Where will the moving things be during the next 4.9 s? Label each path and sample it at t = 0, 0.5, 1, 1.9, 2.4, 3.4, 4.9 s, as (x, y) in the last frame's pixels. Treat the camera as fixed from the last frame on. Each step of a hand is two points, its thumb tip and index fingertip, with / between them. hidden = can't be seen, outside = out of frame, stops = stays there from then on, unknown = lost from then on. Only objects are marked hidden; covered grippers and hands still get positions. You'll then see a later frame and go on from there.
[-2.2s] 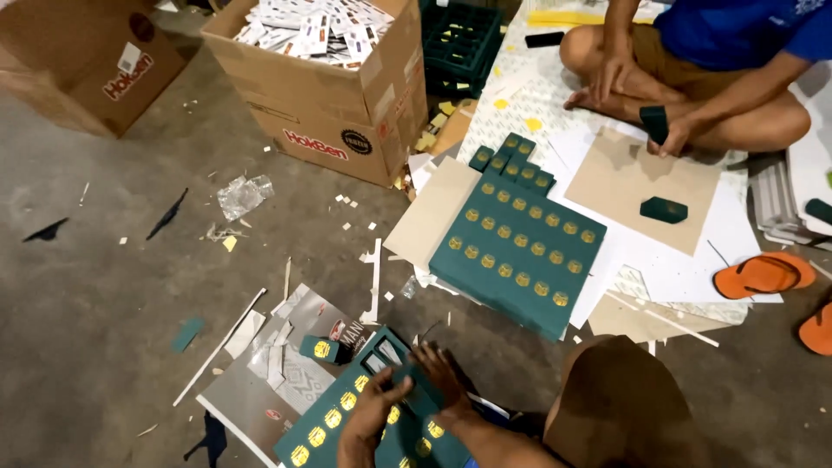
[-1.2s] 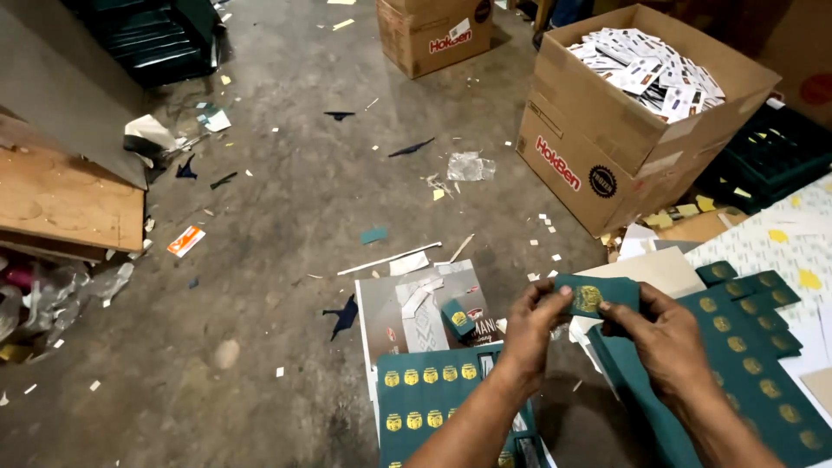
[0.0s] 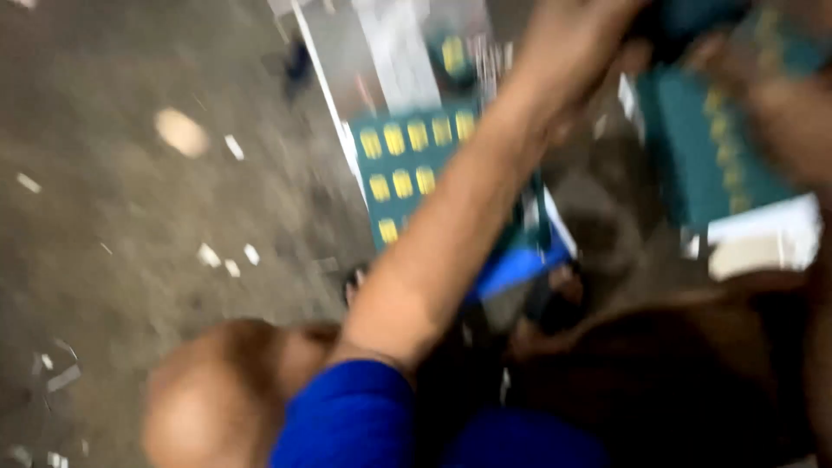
stack of green cards with gold logo: (689, 23) (700, 24) (713, 24) (652, 91) (613, 39) (672, 72) (685, 109)
left hand: (641, 18)/(631, 1) (571, 163)/(577, 169) outside/(675, 5) (633, 30)/(676, 100) outside (640, 0)/(656, 31) (671, 38)/(681, 96)

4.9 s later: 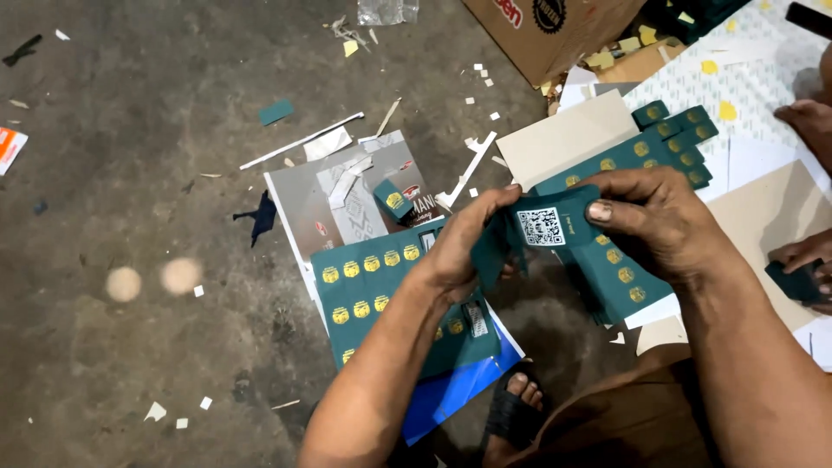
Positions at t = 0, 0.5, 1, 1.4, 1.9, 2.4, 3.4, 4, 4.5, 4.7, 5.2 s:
stack of green cards with gold logo: (536, 229) (533, 240) (527, 250) (522, 253) (519, 252) (514, 252) (515, 193) (512, 202) (498, 201) (498, 197) (505, 206)
left hand: (510, 188)/(530, 222) (515, 195)/(540, 219) (515, 201)/(546, 217) (516, 203)/(543, 226) (514, 203)/(542, 226) (510, 202)/(542, 217) (490, 163)/(478, 182) (478, 176)/(491, 175) (463, 181)/(479, 172) (469, 183)/(482, 171) (496, 195)/(493, 170)
right hand: (595, 214)/(577, 194) (601, 220)/(580, 202) (607, 230)/(580, 211) (608, 233)/(582, 220) (607, 227)/(577, 218) (601, 222)/(567, 214) (516, 213)/(519, 186) (509, 223)/(527, 192) (511, 237)/(528, 201) (514, 233)/(530, 200) (511, 242)/(529, 208)

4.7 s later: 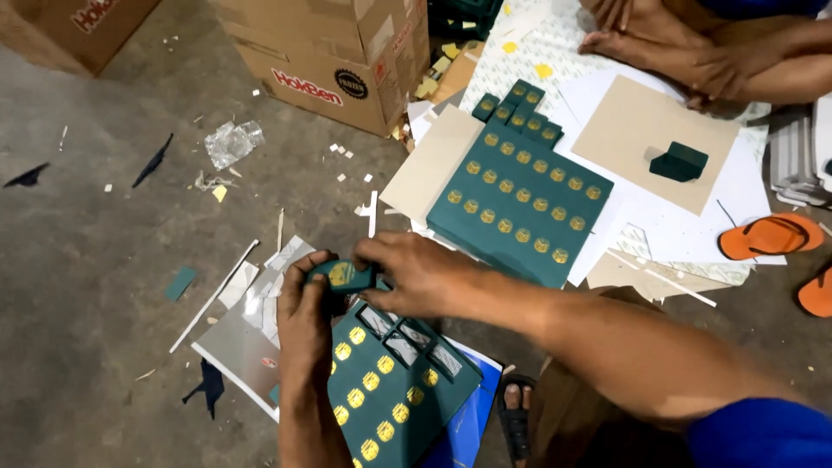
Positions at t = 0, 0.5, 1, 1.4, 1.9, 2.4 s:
stack of green cards with gold logo: (343, 276) (356, 278) (330, 261) (269, 334) (304, 330) (304, 331)
left hand: (319, 276)/(326, 259) (344, 273)/(332, 253) (311, 263)/(316, 273) (259, 331)/(253, 340) (292, 329)/(282, 332) (284, 331)/(280, 337)
right hand: (365, 301)/(363, 267) (375, 306)/(375, 269) (367, 289)/(362, 241) (376, 257)/(377, 222) (381, 266)/(381, 234) (377, 265)/(376, 240)

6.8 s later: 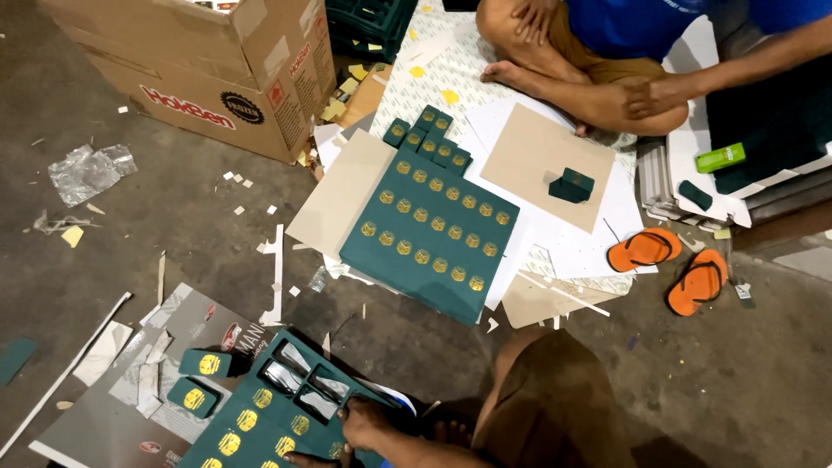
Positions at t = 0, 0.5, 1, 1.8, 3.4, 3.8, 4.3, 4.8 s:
stack of green cards with gold logo: (338, 448) (338, 448) (338, 448) (338, 448) (360, 438) (360, 434) (361, 440) (354, 443)
right hand: (339, 412)/(347, 409) (340, 405)/(349, 411) (339, 405)/(349, 415) (343, 397)/(349, 406) (347, 400)/(361, 418) (347, 399)/(360, 405) (344, 400)/(349, 412) (342, 408)/(350, 415)

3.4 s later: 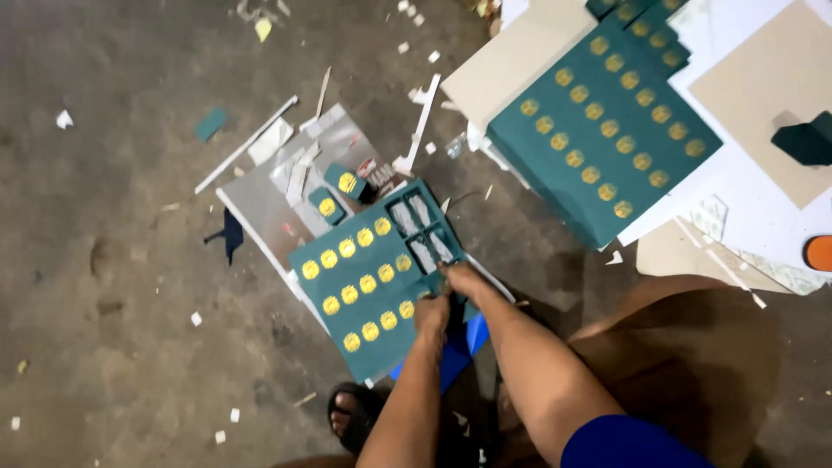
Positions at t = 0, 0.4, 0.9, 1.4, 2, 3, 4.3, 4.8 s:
stack of green cards with gold logo: (445, 294) (444, 292) (448, 294) (438, 295) (443, 312) (439, 343) (421, 216) (350, 208)
right hand: (437, 263)/(442, 284) (436, 263)/(444, 274) (437, 261)/(436, 273) (431, 267)/(435, 276) (439, 272)/(440, 284) (436, 310)/(438, 306) (436, 226)/(418, 176) (409, 203)/(404, 148)

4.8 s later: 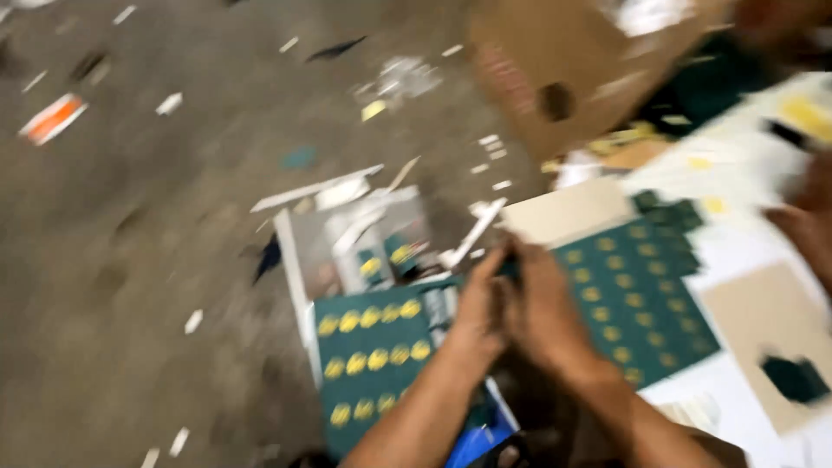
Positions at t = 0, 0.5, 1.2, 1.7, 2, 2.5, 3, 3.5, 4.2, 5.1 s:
stack of green cards with gold logo: (510, 265) (513, 273) (539, 304) (530, 321) (513, 295) (518, 295) (514, 287) (509, 292) (509, 294) (526, 306)
left hand: (500, 248)/(521, 250) (498, 243)/(514, 242) (517, 262)/(565, 282) (519, 272)/(566, 297) (502, 249)/(533, 273) (505, 305)/(514, 277) (488, 250)/(505, 262) (474, 255)/(488, 269) (481, 254)/(497, 273) (499, 270)/(517, 286)
right hand: (504, 280)/(518, 238) (522, 277)/(520, 252) (578, 281)/(561, 293) (579, 291)/(556, 302) (589, 281)/(558, 261) (550, 296)/(527, 291) (527, 318)/(537, 282) (519, 321)/(531, 280) (541, 315)/(536, 285) (573, 295)/(558, 298)

